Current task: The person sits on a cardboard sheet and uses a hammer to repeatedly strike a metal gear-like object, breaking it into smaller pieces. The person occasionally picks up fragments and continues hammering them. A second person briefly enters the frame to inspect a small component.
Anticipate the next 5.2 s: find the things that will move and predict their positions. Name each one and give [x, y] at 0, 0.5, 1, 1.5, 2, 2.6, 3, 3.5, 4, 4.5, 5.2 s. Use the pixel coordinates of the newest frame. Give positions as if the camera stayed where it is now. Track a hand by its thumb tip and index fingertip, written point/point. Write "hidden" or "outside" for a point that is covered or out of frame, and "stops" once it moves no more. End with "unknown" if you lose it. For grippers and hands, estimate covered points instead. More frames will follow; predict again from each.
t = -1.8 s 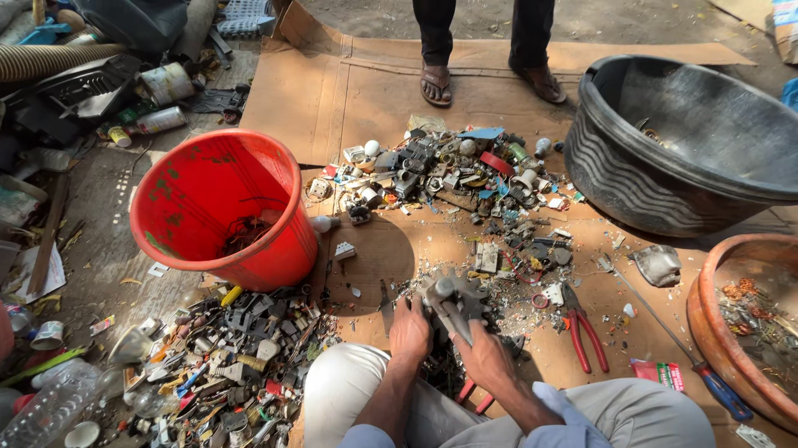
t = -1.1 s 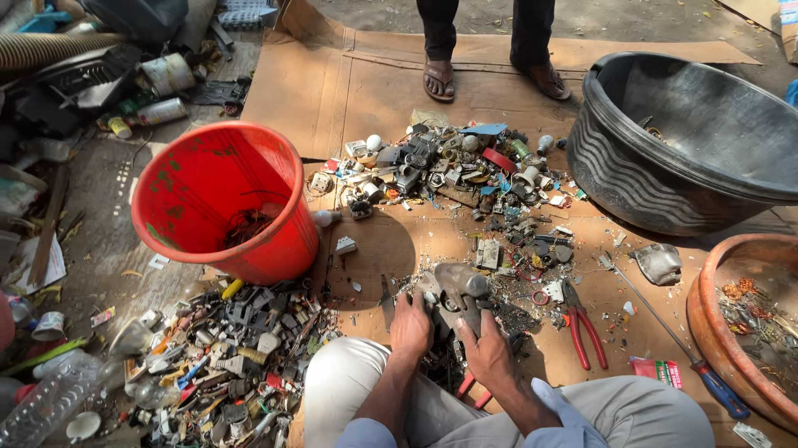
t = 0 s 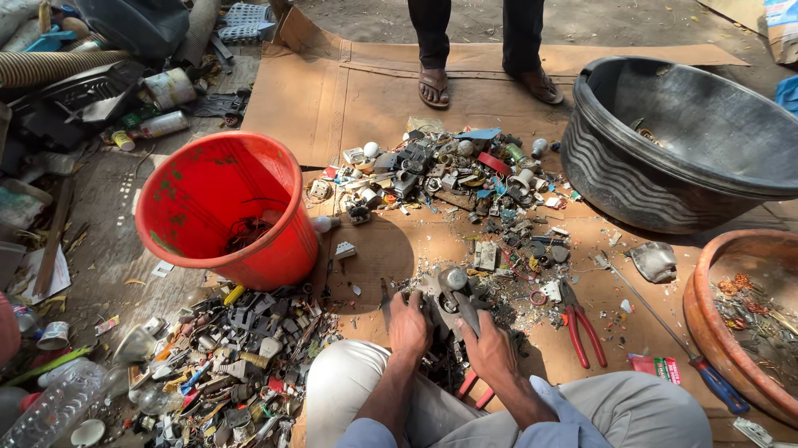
ball-peen hammer with metal handle: [465, 307] [463, 310] [459, 315] [464, 318] [465, 319] [459, 319] [462, 319] [483, 314] [490, 320] [477, 326] [477, 335]
left hand: [420, 310]/[417, 290] [416, 313]/[419, 296] [416, 316]/[421, 301] [426, 307]/[417, 299] [419, 310]/[412, 307] [421, 308]/[423, 297] [427, 307]/[419, 294] [426, 301]/[417, 286] [415, 291]/[399, 275] [430, 301]/[418, 287] [446, 310]/[439, 297]
right hand: [461, 323]/[474, 320] [459, 328]/[471, 333] [456, 333]/[467, 333] [459, 332]/[468, 342] [459, 330]/[467, 342] [457, 332]/[470, 317] [458, 335]/[470, 321] [474, 323]/[475, 334] [480, 318]/[481, 329] [469, 321]/[468, 331] [505, 304]/[513, 288]

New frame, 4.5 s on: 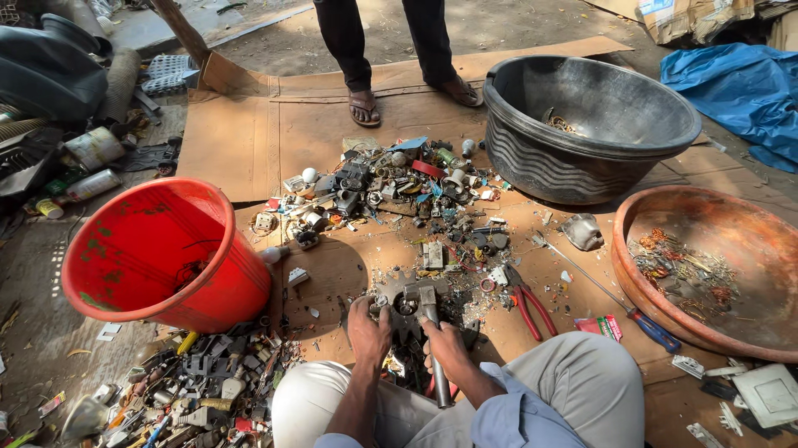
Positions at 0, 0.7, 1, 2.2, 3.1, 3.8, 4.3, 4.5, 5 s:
ball-peen hammer with metal handle: [433, 324] [430, 331] [430, 331] [421, 306] [415, 306] [407, 317] [412, 314] [417, 305] [406, 318]
left hand: [384, 308]/[371, 297] [400, 313]/[393, 303] [403, 310]/[394, 307] [369, 323]/[374, 313] [371, 319]/[377, 314] [372, 317]/[375, 318] [373, 322]/[376, 320] [371, 314]/[362, 322] [383, 318]/[373, 302]
right hand: [426, 321]/[427, 331] [452, 297]/[458, 281] [471, 278]/[470, 279] [422, 326]/[431, 314] [414, 326]/[425, 302] [411, 334]/[419, 311] [413, 329]/[422, 307] [416, 323]/[424, 303] [410, 334]/[418, 310]

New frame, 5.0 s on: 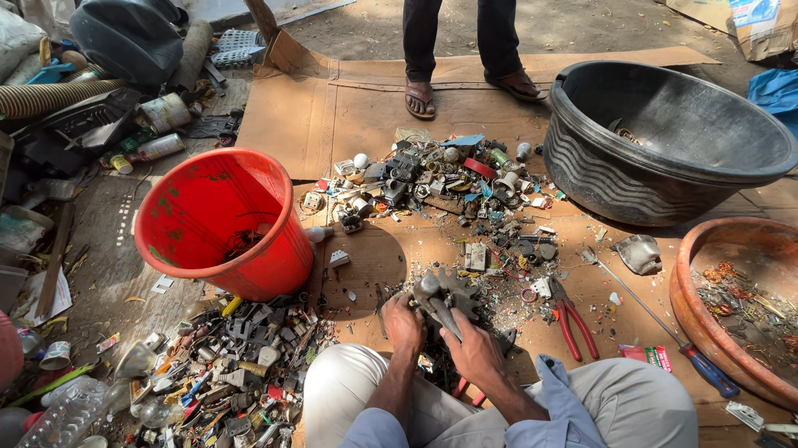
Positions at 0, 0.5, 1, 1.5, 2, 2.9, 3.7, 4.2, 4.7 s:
ball-peen hammer with metal handle: [444, 314] [451, 311] [442, 315] [472, 313] [458, 321] stops
off-white rectangular electrical switch block: [475, 256] [475, 256] [475, 256] [475, 256] [475, 256] [475, 256] [496, 229] [483, 323] [446, 330]
left hand: [417, 311]/[409, 294] [419, 309]/[407, 297] [420, 312]/[408, 296] [428, 294]/[422, 288] [424, 297]/[416, 294] [412, 291]/[411, 289] [392, 287]/[391, 287] [414, 303]/[397, 294] [435, 330]/[434, 320]
right hand: [445, 330]/[456, 308] [447, 327]/[454, 310] [443, 328]/[451, 305] [465, 320]/[464, 319] [451, 329]/[463, 315] [561, 218]/[566, 211] [487, 251]/[507, 224] [476, 333]/[492, 307] [444, 352]/[457, 316]

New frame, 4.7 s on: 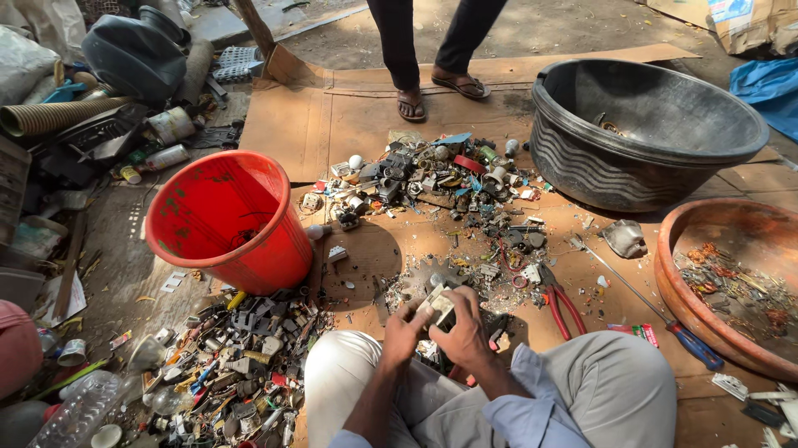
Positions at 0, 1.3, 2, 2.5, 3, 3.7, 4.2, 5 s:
ball-peen hammer with metal handle: [439, 284] [437, 300] [441, 294] [438, 298] [440, 298] [448, 294] [445, 293] [431, 293]
off-white rectangular electrical switch block: [436, 305] [411, 298] [410, 295] [409, 296] [408, 295] [391, 295] [386, 299] [383, 300]
left hand: [428, 309]/[427, 300] [413, 314]/[391, 292] [410, 314]/[391, 293] [411, 314]/[392, 294] [410, 313]/[390, 294] [400, 303]/[378, 295] [388, 297]/[374, 299] [387, 299]/[371, 301]
right hand: [435, 326]/[446, 291] [435, 311]/[447, 308] [438, 307]/[450, 297] [435, 311]/[445, 301] [437, 310]/[447, 298] [444, 308]/[451, 304] [441, 306]/[450, 307] [429, 306]/[443, 304]

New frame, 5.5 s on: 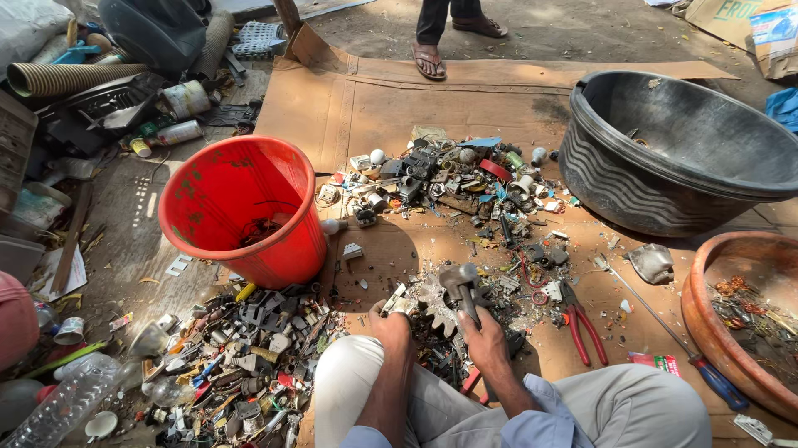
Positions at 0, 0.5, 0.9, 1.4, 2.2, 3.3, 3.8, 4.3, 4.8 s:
ball-peen hammer with metal handle: [468, 301] [513, 333] [513, 343] [520, 337] stops
off-white rectangular electrical switch block: [398, 302] [336, 294] [330, 295] [322, 295] [318, 297] [438, 317] [445, 319] [437, 312] [449, 310]
left hand: [403, 302]/[386, 302] [344, 302]/[323, 294] [340, 302]/[315, 292] [334, 300]/[309, 290] [328, 302]/[301, 297] [428, 324]/[432, 304] [443, 331]/[439, 305] [430, 304]/[430, 293] [450, 325]/[435, 297]
right hand: [461, 312]/[463, 313] [508, 315]/[506, 321] [515, 317]/[526, 306] [440, 321]/[441, 312] [411, 331]/[415, 329] [455, 318]/[449, 318] [463, 321]/[459, 323] [456, 324]/[459, 317] [454, 321]/[451, 323]

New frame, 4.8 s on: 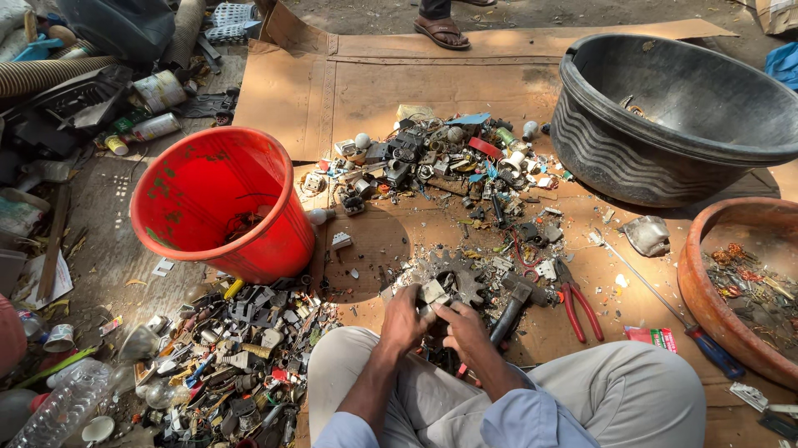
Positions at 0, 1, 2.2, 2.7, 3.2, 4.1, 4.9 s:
ball-peen hammer with metal handle: [509, 316] [495, 291] [448, 298] [457, 301] [455, 304] [445, 300] [447, 302]
off-white rectangular electrical switch block: [433, 296] [421, 287] [419, 293] [424, 294] [420, 291] [409, 284] [412, 286]
right hand: [439, 307]/[436, 308] [479, 309]/[489, 305] [448, 317]/[459, 305] [452, 320]/[466, 304] [449, 319]/[463, 305] stops

